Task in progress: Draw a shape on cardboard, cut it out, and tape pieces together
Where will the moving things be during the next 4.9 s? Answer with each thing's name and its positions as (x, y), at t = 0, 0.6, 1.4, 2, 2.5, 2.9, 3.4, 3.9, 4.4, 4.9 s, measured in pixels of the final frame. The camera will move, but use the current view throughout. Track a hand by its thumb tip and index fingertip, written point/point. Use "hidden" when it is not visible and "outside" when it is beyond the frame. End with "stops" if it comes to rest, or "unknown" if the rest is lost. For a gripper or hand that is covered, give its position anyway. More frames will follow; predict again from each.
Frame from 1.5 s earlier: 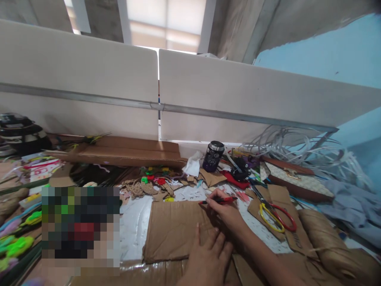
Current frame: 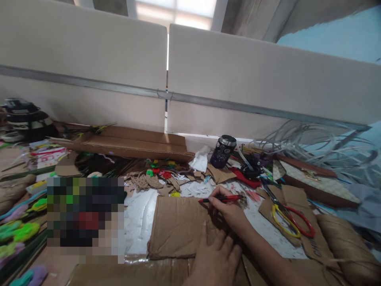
red pen: (220, 199) (227, 197) (231, 198) (233, 198) (237, 199) (239, 201) (243, 202) (248, 204) (252, 207) (255, 209)
right hand: (208, 197)/(213, 201) (216, 193)/(218, 197) (217, 195)/(222, 200) (217, 195)/(223, 200) (221, 194)/(228, 201) (224, 196)/(231, 202) (228, 197)/(235, 203) (234, 202)/(238, 206) (236, 203)/(241, 208) (239, 205)/(243, 210)

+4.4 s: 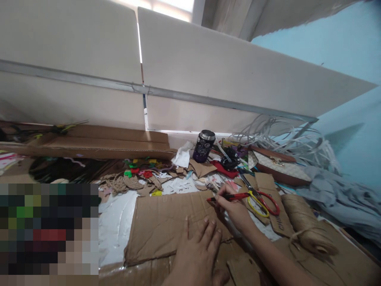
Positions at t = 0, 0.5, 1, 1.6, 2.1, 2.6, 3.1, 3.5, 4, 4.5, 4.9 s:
red pen: (229, 198) (231, 199) (235, 202) (236, 205) (237, 206) (240, 208) (245, 214) (247, 214) (245, 216) (246, 214) (251, 216)
right hand: (215, 195)/(220, 200) (218, 197)/(222, 201) (219, 198)/(225, 205) (223, 201)/(228, 207) (222, 201)/(228, 208) (226, 204)/(230, 211) (231, 208)/(235, 216) (230, 208)/(234, 217) (231, 210)/(235, 218) (231, 207)/(234, 216) (233, 208)/(237, 217)

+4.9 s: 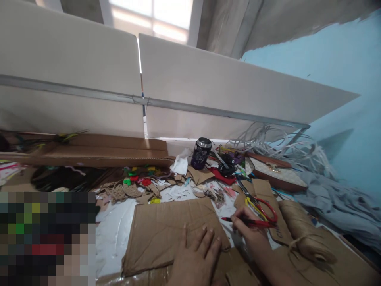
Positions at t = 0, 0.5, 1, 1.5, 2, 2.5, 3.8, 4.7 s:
red pen: (247, 222) (236, 218) (172, 237) (165, 244) (166, 244) (169, 239) (179, 228) (189, 223)
left hand: (224, 281)/(219, 239) (178, 220)/(178, 201) (135, 217)/(137, 206) (137, 219)/(138, 207) (136, 219)/(138, 207) (137, 219)/(138, 206) (136, 217)/(137, 206) (137, 213)/(137, 204)
right hand: (229, 214)/(233, 224) (223, 214)/(217, 210) (153, 240)/(162, 240) (147, 245)/(156, 249) (147, 244)/(156, 251) (152, 236)/(159, 246) (166, 225)/(168, 232) (176, 218)/(179, 225)

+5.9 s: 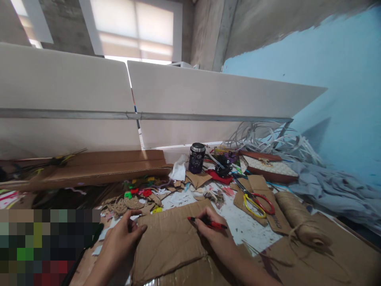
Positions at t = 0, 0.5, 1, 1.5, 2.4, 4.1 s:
red pen: (208, 222) (210, 223) (214, 222) (218, 222) (228, 221) (249, 227)
right hand: (196, 220)/(199, 226) (199, 218)/(201, 225) (204, 218)/(205, 223) (207, 217)/(209, 223) (216, 216)/(219, 222) (234, 220)/(236, 226)

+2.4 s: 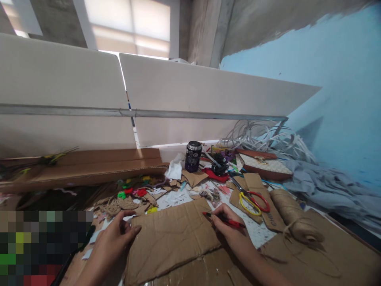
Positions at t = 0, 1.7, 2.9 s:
red pen: (224, 220) (245, 226) (234, 202)
rectangular cardboard piece: (171, 238) (171, 238) (176, 229)
left hand: (142, 223)/(136, 216) (142, 222)/(135, 214) (129, 214)/(121, 201)
right hand: (212, 215)/(214, 221) (229, 219)/(231, 225) (215, 195)/(211, 195)

